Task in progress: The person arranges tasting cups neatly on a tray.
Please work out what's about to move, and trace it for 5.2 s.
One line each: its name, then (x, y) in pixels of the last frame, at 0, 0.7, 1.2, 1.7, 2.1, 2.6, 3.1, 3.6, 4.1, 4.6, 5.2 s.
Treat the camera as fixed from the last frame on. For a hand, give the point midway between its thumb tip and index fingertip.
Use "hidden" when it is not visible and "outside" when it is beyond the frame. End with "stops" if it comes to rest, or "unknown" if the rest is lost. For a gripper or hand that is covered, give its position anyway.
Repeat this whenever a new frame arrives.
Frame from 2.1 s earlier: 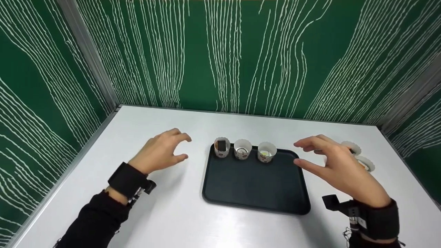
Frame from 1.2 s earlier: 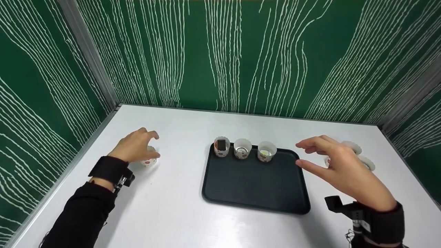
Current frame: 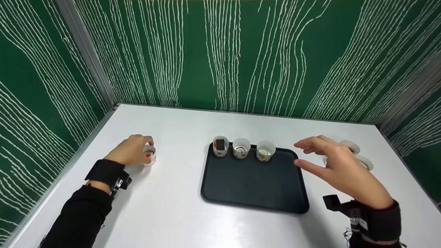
paper cup with small red-centered sushi roll: (149, 156) (167, 149) (185, 150) (200, 152) (215, 155) (230, 159) (240, 162) (242, 164) (248, 166) (250, 166) (253, 166)
left hand: (159, 152) (178, 148) (196, 150) (212, 151) (226, 154) (242, 157) (254, 161) (256, 161) (261, 163) stops
right hand: (303, 155) (302, 155) (301, 155) (299, 155) (296, 157) (291, 160) (285, 162) (278, 165) (270, 170) (268, 169) (267, 167)

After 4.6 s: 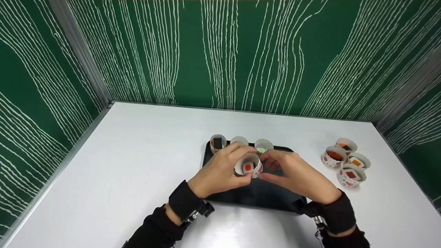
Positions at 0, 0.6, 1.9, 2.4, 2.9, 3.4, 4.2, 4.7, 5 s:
paper cup with small red-centered sushi roll: (249, 165) (251, 165) (257, 163) (260, 163) (264, 163) (267, 165) (277, 159) (287, 155) (285, 154)
left hand: (262, 163) (262, 163) (262, 159) (262, 159) (261, 165) (265, 165) (252, 153) (247, 150) (245, 147)
right hand: (267, 168) (265, 166) (265, 162) (265, 163) (266, 162) (268, 165) (280, 158) (290, 153) (289, 152)

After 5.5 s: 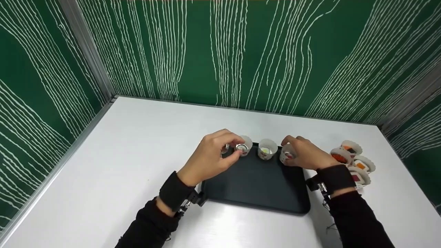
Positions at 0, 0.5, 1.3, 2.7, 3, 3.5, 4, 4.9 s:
right hand: (291, 153) (291, 151) (292, 149) (315, 151) (331, 161) (360, 175) (359, 175) (351, 177)

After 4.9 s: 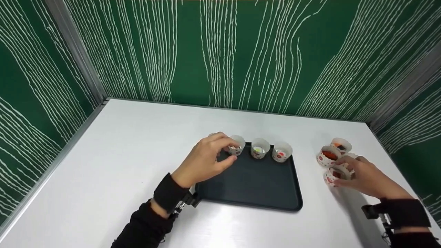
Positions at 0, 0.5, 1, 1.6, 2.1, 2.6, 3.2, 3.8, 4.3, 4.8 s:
paper cup with dark-red-centered sushi roll: (338, 176) (337, 175) (334, 177) (328, 173) (312, 166) (286, 160) (260, 162) (255, 165) stops
left hand: (246, 150) (246, 151) (246, 152) (247, 151) (250, 152) (254, 158) (259, 164) (260, 163) (258, 163) (256, 161)
right hand: (341, 173) (337, 172) (336, 174) (331, 169) (317, 163) (293, 158) (268, 159) (262, 161) stops

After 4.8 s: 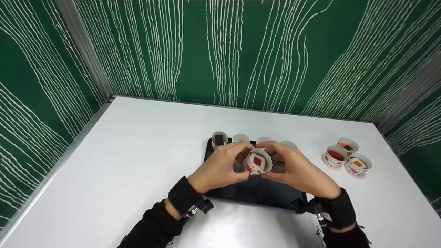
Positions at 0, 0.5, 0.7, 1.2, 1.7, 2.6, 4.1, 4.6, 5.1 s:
paper cup with dark-red-centered sushi roll: (258, 163) (253, 163) (252, 162) (249, 164) (244, 167) (221, 167) (219, 165) stops
left hand: (260, 160) (264, 162) (266, 162) (266, 162) (258, 167) (235, 168) (234, 166) (233, 161) (233, 154)
right hand: (266, 160) (268, 159) (271, 163) (269, 165) (268, 169) (278, 165) stops

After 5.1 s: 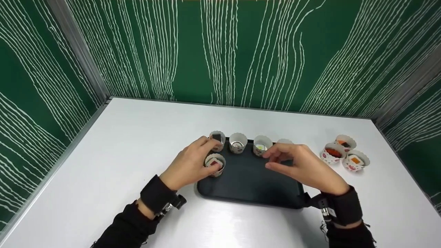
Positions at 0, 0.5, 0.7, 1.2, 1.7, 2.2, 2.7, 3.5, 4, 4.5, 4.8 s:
left hand: (230, 154) (226, 144) (224, 144) stops
right hand: (274, 162) (271, 155) (274, 150) (295, 147) (325, 149) (357, 151) (366, 156) (364, 158) (367, 160) (372, 160) (374, 157)

